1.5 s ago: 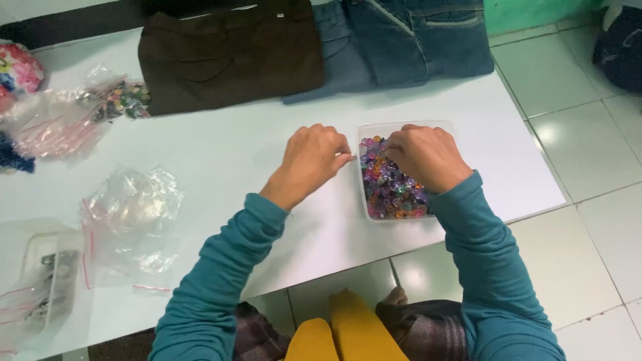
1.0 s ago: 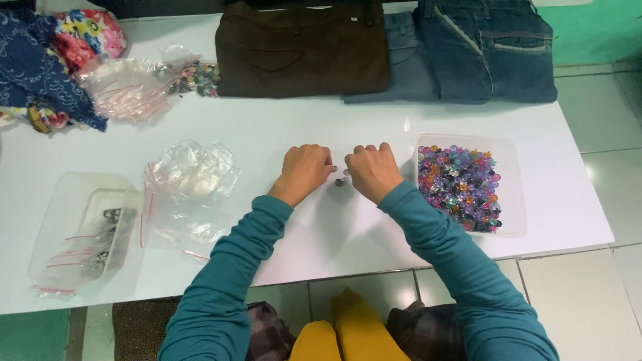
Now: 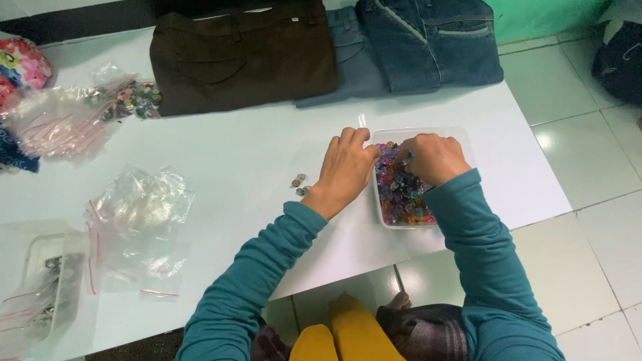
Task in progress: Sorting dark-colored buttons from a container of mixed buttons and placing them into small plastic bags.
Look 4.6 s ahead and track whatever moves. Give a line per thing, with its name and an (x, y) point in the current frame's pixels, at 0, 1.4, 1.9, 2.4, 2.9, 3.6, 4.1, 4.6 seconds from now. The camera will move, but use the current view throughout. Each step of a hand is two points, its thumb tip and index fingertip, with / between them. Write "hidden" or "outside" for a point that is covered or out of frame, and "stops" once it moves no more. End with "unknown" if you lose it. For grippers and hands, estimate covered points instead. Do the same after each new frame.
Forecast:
left hand: (372, 158)/(373, 156) (304, 180)/(306, 178) (292, 207)/(295, 206) (343, 185)/(347, 179) (391, 181)/(391, 178) (390, 177)/(384, 178) (379, 170)/(373, 171) (367, 169)/(363, 168)
right hand: (411, 164)/(406, 158) (341, 186)/(334, 182) (307, 205)/(305, 206) (393, 180)/(396, 177) (411, 177)/(407, 177) (404, 176)/(403, 176) (396, 195)/(395, 186) (396, 171)/(397, 168)

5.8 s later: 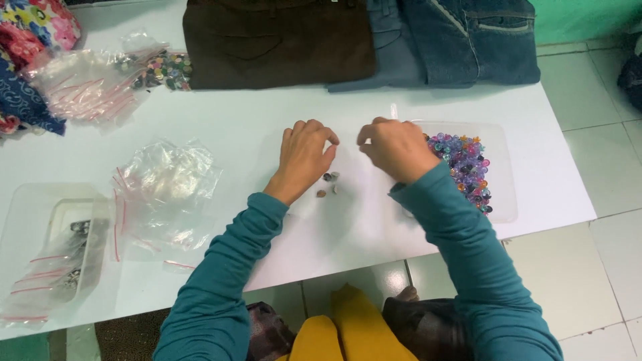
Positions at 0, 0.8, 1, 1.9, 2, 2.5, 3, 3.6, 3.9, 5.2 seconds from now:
smoky grey button: hidden hidden hidden hidden hidden hidden (441, 177) (353, 185) (342, 195) (335, 190)
smoky grey button: hidden hidden hidden (423, 161) (424, 160) (425, 163) (423, 162) (348, 183) (329, 198) (322, 201)
left hand: (331, 147)/(333, 144) (430, 183)/(427, 176) (428, 177)/(427, 168) (420, 164)/(420, 160) (421, 164)/(420, 159) (421, 165)/(420, 160) (421, 165)/(420, 161) (346, 187)/(344, 182) (324, 200)/(320, 201) (165, 250)/(168, 239)
right hand: (369, 145)/(364, 144) (443, 183)/(441, 183) (445, 173)/(439, 171) (448, 161)/(445, 160) (433, 163)/(431, 160) (430, 164)/(425, 160) (444, 167)/(442, 168) (362, 187)/(364, 185) (343, 198)/(344, 195) (240, 236)/(240, 235)

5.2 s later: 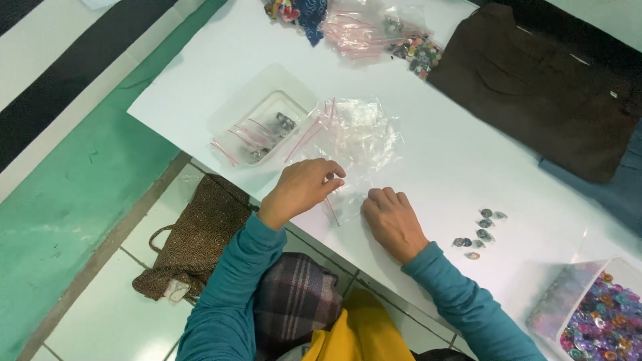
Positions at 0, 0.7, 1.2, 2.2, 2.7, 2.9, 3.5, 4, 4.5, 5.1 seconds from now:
small clear zip bag with red strip: (346, 204) (476, 214) (625, 207) (551, 224) (543, 219) (542, 221) (542, 222) (540, 215) (535, 217) (536, 218)
left hand: (339, 182)/(340, 174) (473, 201)/(472, 194) (599, 203)/(586, 193) (561, 223)/(540, 221) (540, 223)/(525, 215) (541, 223)/(530, 220) (544, 221)/(527, 212) (543, 221)/(531, 212) (518, 222)/(531, 215) (523, 238)/(546, 200)
right hand: (369, 212)/(368, 211) (473, 221)/(464, 220) outside (564, 224)/(570, 217) (554, 222)/(562, 215) (552, 221)/(554, 218) (555, 221)/(560, 218) (538, 223)/(545, 212) (547, 221)/(549, 207) (541, 224)/(542, 221)

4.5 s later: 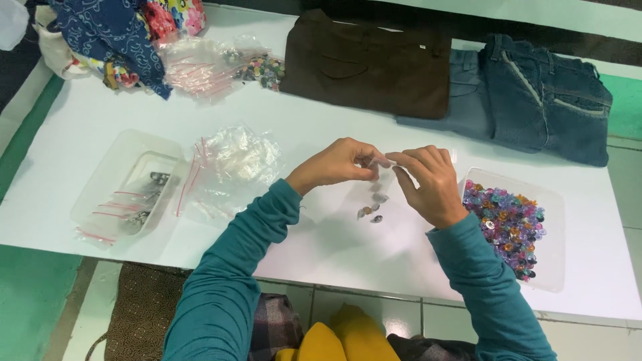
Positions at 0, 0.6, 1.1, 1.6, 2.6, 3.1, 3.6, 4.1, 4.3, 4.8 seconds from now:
small clear zip bag with red strip: (381, 168) (381, 169) (369, 167) (353, 159) (363, 172) (358, 166) (358, 169) stops
brownish translucent button: (375, 188) (375, 188) (375, 188) (375, 188) (375, 188) (375, 188) (382, 191) (377, 170) hidden hidden
black round button: (373, 178) (373, 178) (373, 178) (377, 175) (374, 162) hidden hidden hidden hidden hidden
left hand: (378, 177)/(385, 168) (382, 189)/(390, 151) (371, 182)/(381, 154) (360, 176)/(364, 146) (370, 190)/(377, 159) (365, 183)/(369, 153) (364, 186)/(371, 156) (368, 192)/(376, 162) (366, 193)/(375, 163) (364, 188)/(372, 159)
right hand: (398, 167)/(389, 156) (394, 171)/(391, 169) (390, 171)/(381, 165) (379, 182)/(381, 171) (380, 167)/(374, 160) (395, 170)/(386, 163) (386, 194)/(381, 190) (382, 175)/(379, 168) (386, 171)/(381, 165) (388, 182)/(384, 171)

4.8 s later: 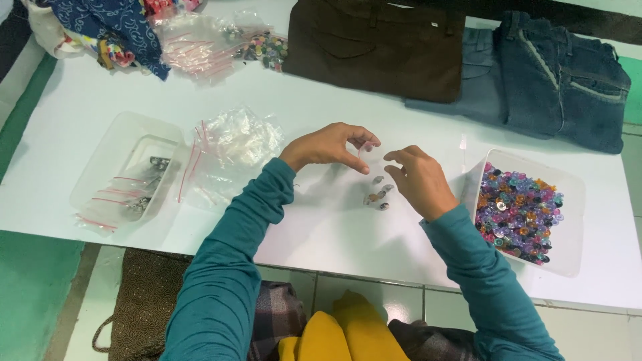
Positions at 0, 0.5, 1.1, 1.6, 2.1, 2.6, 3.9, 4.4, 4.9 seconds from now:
small clear zip bag with red strip: (364, 158) (364, 159) (366, 161) (366, 161) (362, 157) (364, 163) (358, 152) (365, 167) (370, 170)
dark round button: (378, 179) (382, 179) (371, 164) hidden hidden hidden hidden hidden hidden
brown round button: (373, 198) (373, 198) (373, 198) (373, 198) (373, 198) (373, 198) (362, 201) (387, 168) hidden
dark grey button: (384, 206) (384, 206) (384, 206) (384, 206) (376, 200) (393, 165) hidden hidden hidden
smoky grey button: (381, 195) (381, 195) (381, 195) (381, 195) (381, 195) (381, 195) (365, 203) (388, 169) hidden
smoky grey button: (367, 201) (367, 201) (367, 201) (367, 201) (367, 201) (367, 201) (360, 204) (387, 170) hidden
left hand: (369, 175)/(377, 144) (370, 177)/(378, 145) (372, 182)/(382, 150) (372, 179)/(381, 150) (367, 175)/(377, 142) (371, 182)/(381, 151) (365, 169)/(374, 138) (370, 186)/(383, 156) (374, 190)/(390, 162)
right hand: (393, 168)/(389, 157) (388, 182)/(384, 177) (389, 164)/(384, 154) (391, 156)/(383, 147) (379, 199)/(373, 194) (401, 166)/(395, 161) (364, 212)/(359, 205) (395, 173)/(389, 169) (387, 168)/(378, 161)

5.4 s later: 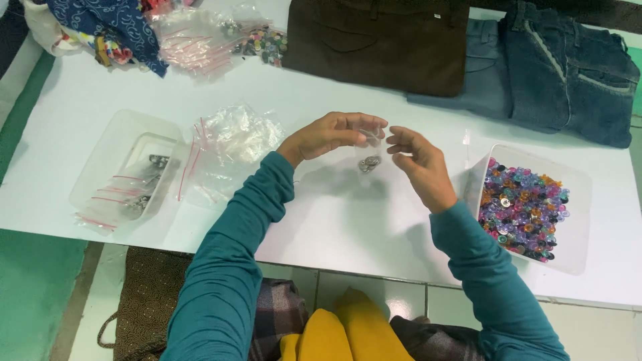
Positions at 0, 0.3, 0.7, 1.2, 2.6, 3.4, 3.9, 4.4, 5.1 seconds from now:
small clear zip bag with red strip: (370, 149) (372, 154) (377, 140) (377, 137) (369, 137) (363, 142) (312, 140) (156, 156) (156, 168)
left hand: (370, 140)/(387, 123) (374, 133)/(386, 119) (374, 145)/(375, 143) (370, 138)/(373, 140) (366, 134)/(365, 138) (361, 133)/(362, 133) (279, 97)/(292, 88) (134, 208)/(136, 182) (140, 197)/(135, 176)
right hand: (396, 157)/(392, 131) (373, 160)/(375, 142) (379, 147)/(385, 142) (386, 134)/(383, 138) (375, 140)/(375, 141) (371, 134)/(371, 135) (333, 131)/(335, 131) (173, 139)/(173, 133) (172, 155)/(167, 146)

